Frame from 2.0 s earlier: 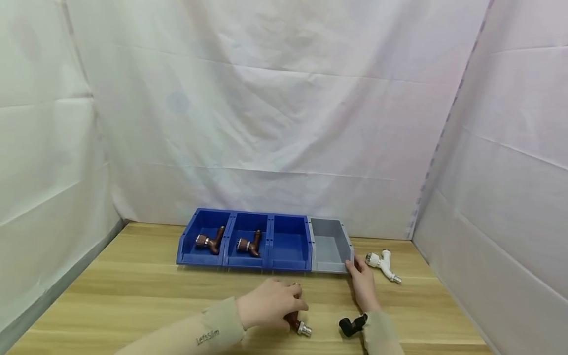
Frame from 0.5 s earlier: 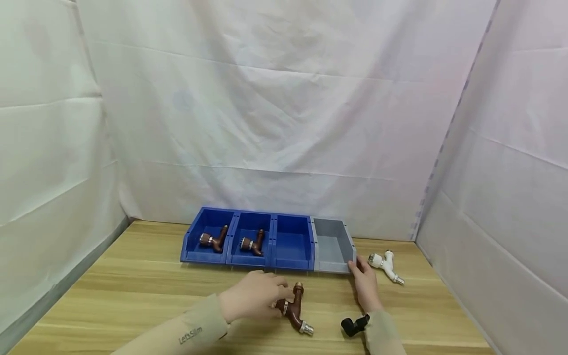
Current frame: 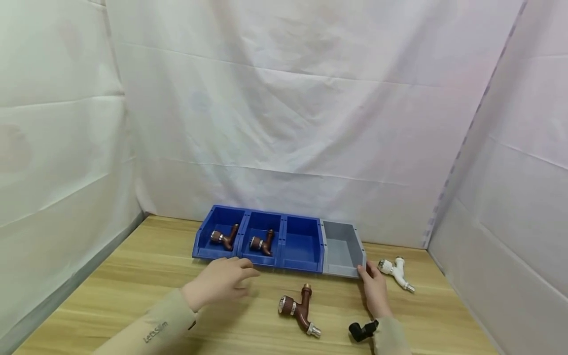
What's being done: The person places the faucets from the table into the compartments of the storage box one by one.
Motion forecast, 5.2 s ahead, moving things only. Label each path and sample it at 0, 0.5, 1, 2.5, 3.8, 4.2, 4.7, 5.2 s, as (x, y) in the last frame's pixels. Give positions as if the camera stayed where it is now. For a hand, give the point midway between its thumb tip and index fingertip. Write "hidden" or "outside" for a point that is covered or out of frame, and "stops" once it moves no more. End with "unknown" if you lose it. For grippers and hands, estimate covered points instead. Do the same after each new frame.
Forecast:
left hand: (254, 286) (216, 265) (196, 231) (195, 239) stops

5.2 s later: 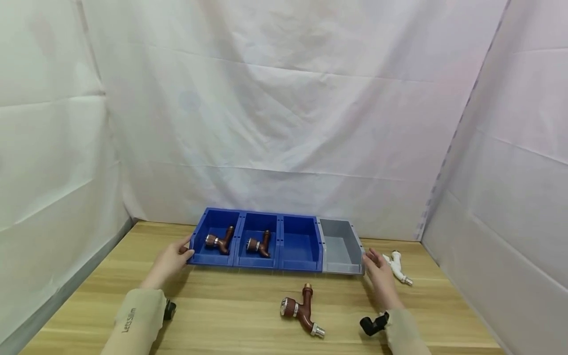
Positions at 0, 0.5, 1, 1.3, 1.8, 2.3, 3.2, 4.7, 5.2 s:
right hand: (369, 254) (359, 251) (328, 268) (312, 285) (302, 310) (300, 320) (297, 321) stops

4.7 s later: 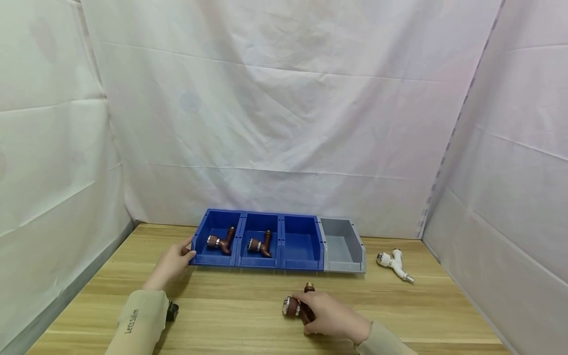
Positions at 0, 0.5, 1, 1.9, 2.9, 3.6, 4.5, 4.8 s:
brown faucet with chrome trim: (302, 309) (302, 309) (301, 307) (303, 303) (304, 301) (305, 296) (305, 290) (305, 289)
right hand: (296, 318) (296, 317) (296, 315) (298, 310) (300, 309) (302, 302) (301, 296) (301, 294)

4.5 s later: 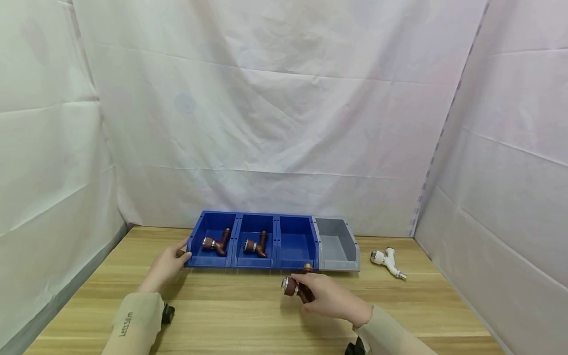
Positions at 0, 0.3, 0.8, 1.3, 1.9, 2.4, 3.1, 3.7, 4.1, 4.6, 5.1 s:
brown faucet with chrome trim: (301, 289) (301, 287) (301, 285) (302, 282) (302, 277) (303, 273) (303, 268) (302, 260) (303, 257) (303, 253) (303, 248)
right hand: (297, 295) (297, 293) (297, 290) (297, 288) (296, 283) (297, 279) (296, 272) (297, 265) (297, 261) (296, 258) (296, 252)

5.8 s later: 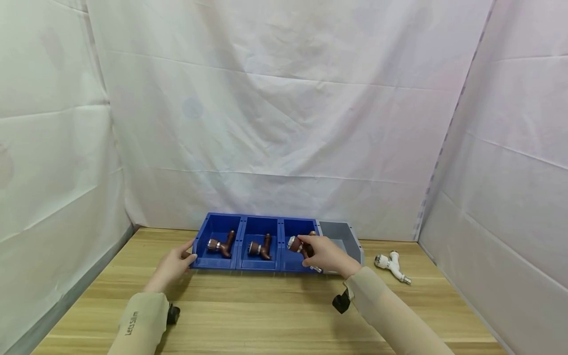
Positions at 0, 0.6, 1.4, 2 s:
brown faucet with chrome trim: (306, 248) (305, 245) (303, 240) (303, 235)
right hand: (300, 252) (300, 248) (298, 243) (296, 238)

